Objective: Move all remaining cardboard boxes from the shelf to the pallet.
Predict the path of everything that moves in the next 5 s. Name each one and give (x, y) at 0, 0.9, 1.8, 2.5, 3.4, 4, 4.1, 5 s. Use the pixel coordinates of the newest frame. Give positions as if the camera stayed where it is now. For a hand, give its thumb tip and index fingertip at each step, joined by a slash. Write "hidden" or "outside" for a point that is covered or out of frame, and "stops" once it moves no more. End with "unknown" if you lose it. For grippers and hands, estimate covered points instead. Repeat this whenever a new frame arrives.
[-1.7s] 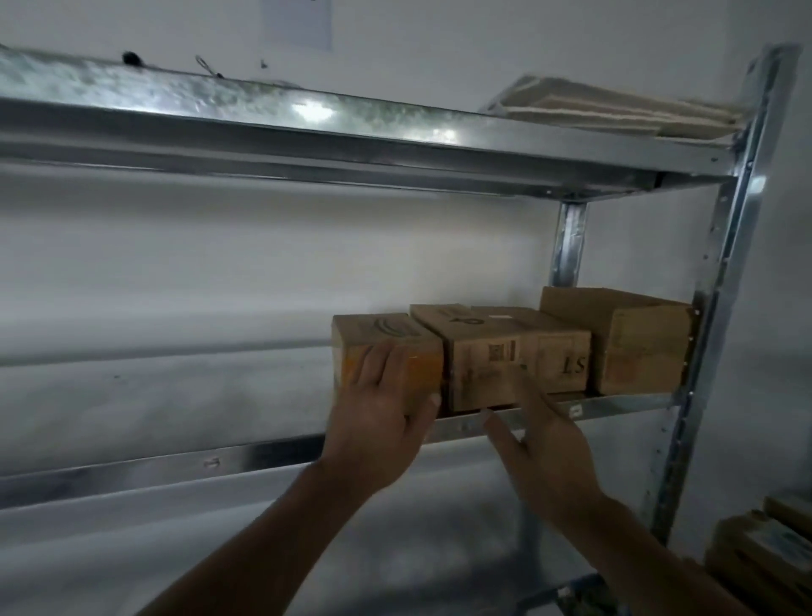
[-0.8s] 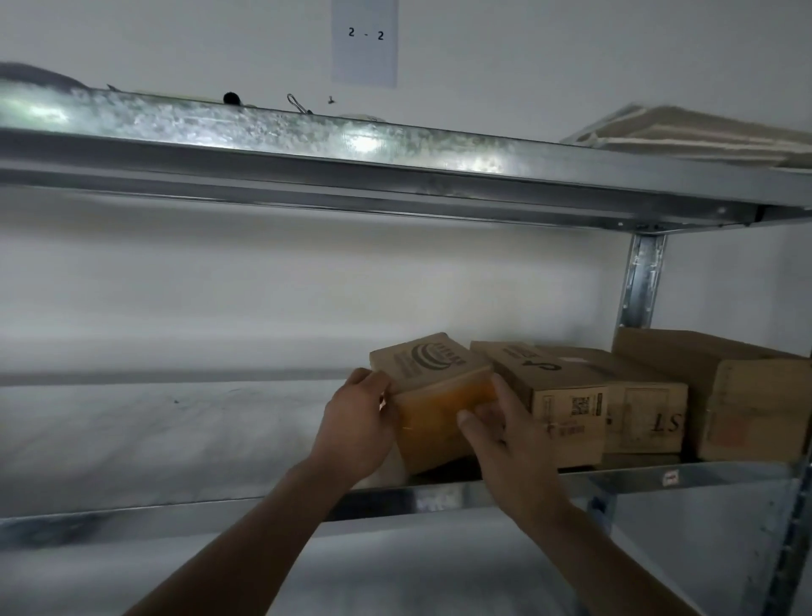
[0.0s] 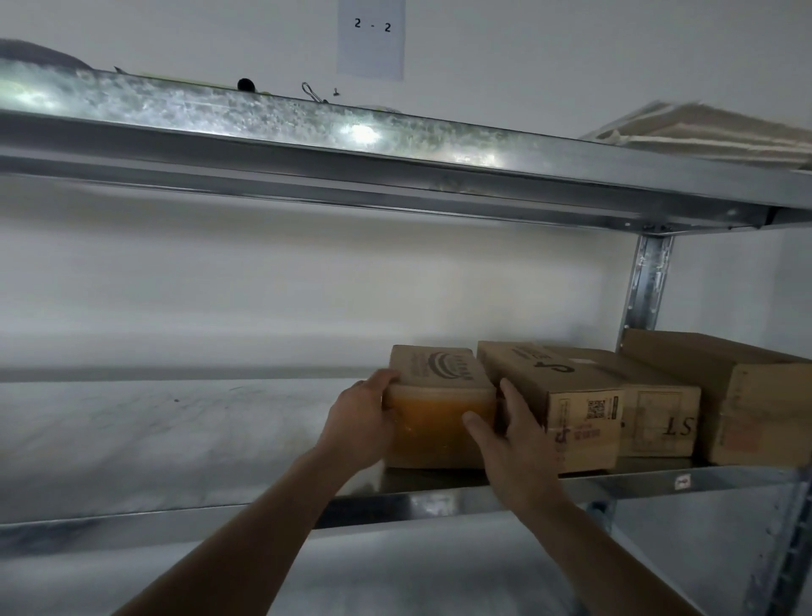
cardboard box with swoosh logo and orange tape: (439, 404) (442, 445) outside outside outside outside outside outside
left hand: (387, 403)/(399, 368) (399, 453)/(383, 442) outside outside outside outside outside outside
right hand: (465, 409)/(497, 365) (499, 459)/(508, 447) unknown

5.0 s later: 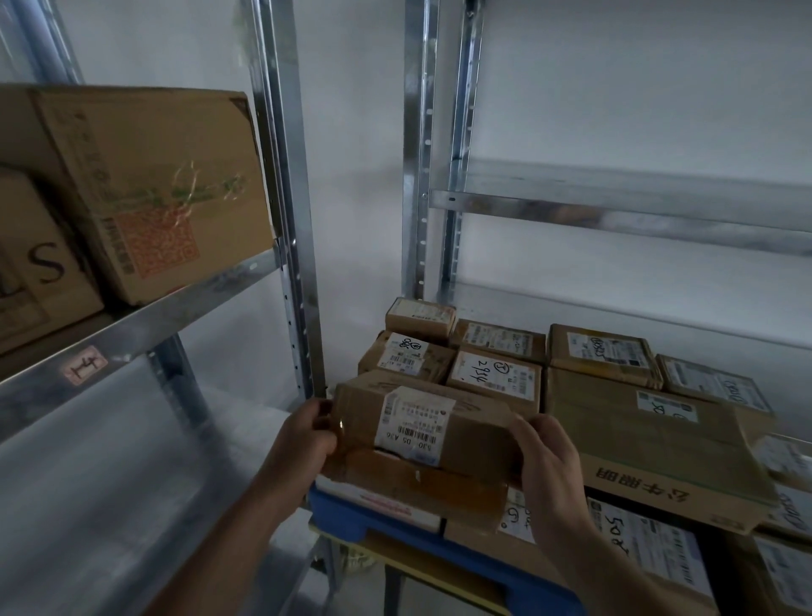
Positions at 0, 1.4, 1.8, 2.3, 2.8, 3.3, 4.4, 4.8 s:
cardboard box with swoosh logo and orange tape: (425, 445) (399, 430) (396, 433) stops
left hand: (334, 444)/(351, 419) (323, 441)/(320, 430) (326, 447)/(320, 422) (331, 441)/(328, 420) (321, 434)/(296, 397) (297, 402)/(241, 364) unknown
right hand: (507, 415)/(501, 428) (456, 453)/(461, 420) (458, 454)/(462, 422) (458, 454)/(462, 423) (462, 410)/(475, 378) (415, 371)/(418, 318) unknown

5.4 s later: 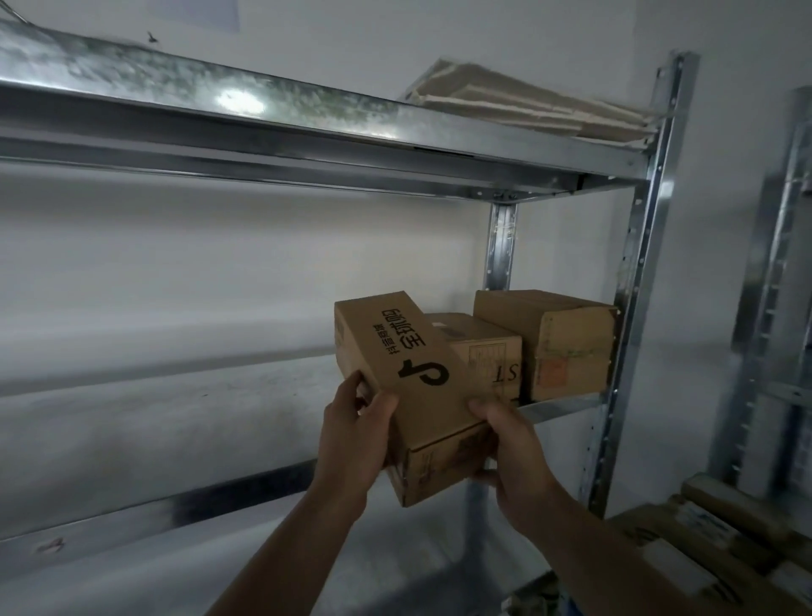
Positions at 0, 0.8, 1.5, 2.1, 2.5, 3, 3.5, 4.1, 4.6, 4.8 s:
cardboard box with TikTok logo: (416, 391) (658, 496) outside outside outside outside outside outside outside outside
left hand: (392, 386)/(389, 365) outside/(626, 513) outside/(803, 579) outside outside outside outside outside outside outside
right hand: (463, 401)/(458, 392) outside outside outside outside outside outside outside outside outside

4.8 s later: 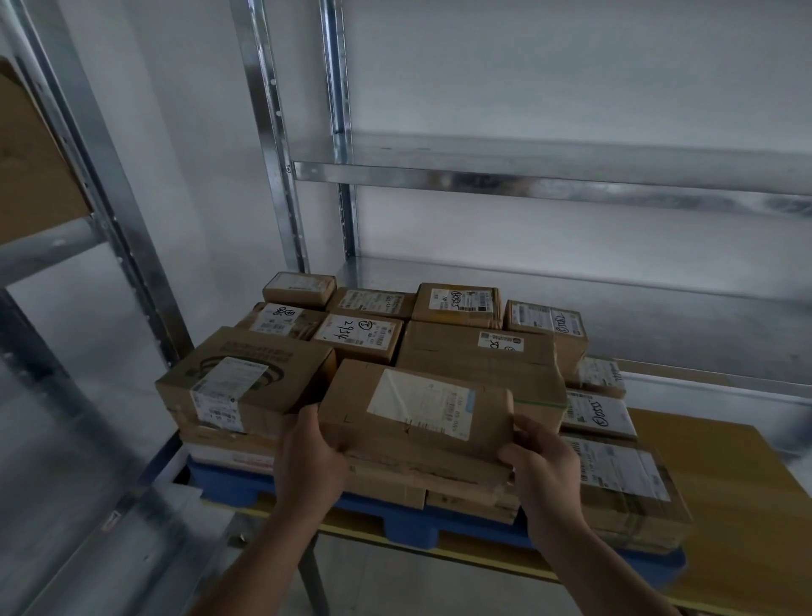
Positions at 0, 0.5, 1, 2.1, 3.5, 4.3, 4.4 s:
left hand: (343, 443)/(331, 409) (342, 442)/(314, 391) (345, 439)/(311, 391) (361, 442)/(308, 399) unknown
right hand: (498, 453)/(499, 415) (495, 438)/(498, 409) (490, 436)/(492, 411) (485, 406)/(493, 364) outside outside outside

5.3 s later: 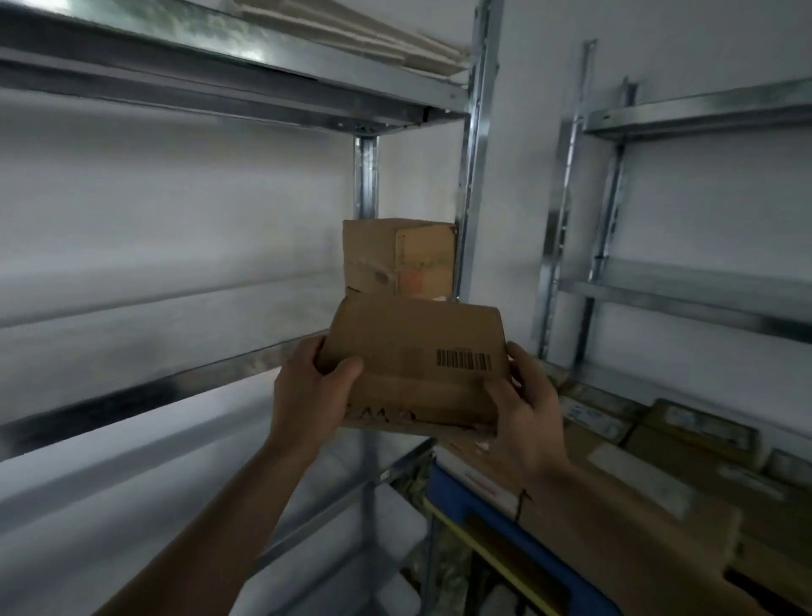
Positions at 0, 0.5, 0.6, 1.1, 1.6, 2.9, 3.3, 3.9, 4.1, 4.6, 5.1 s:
cardboard box with LS lettering and barcode: (416, 365) (663, 462) (726, 497) outside outside outside outside outside outside outside outside
left hand: (359, 356)/(350, 338) (628, 465)/(621, 440) (689, 494)/(678, 471) outside outside/(811, 615) outside outside outside outside outside outside
right hand: (493, 374)/(502, 334) outside/(808, 482) outside outside outside outside outside outside outside outside outside

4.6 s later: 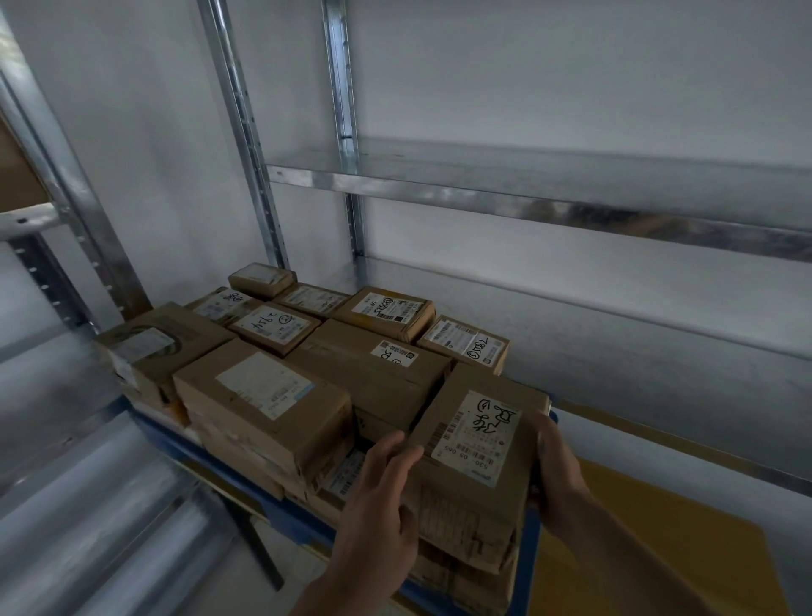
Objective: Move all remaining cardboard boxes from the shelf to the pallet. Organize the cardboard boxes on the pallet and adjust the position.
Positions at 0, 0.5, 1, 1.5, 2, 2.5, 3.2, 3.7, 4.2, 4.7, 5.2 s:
tall cardboard box with red QR code: (18, 171) (18, 171) (18, 171) (18, 171) (18, 171) (18, 171) outside outside outside (76, 222) (297, 259)
left hand: (403, 503)/(419, 440) (401, 501)/(406, 438) (327, 469)/(311, 396) (78, 427)/(55, 339) outside outside outside outside outside outside (38, 209)/(53, 195)
right hand: (528, 415)/(505, 431) (552, 396)/(555, 397) (460, 374)/(487, 317) (182, 376)/(270, 280) outside outside outside outside outside outside (211, 217)/(245, 240)

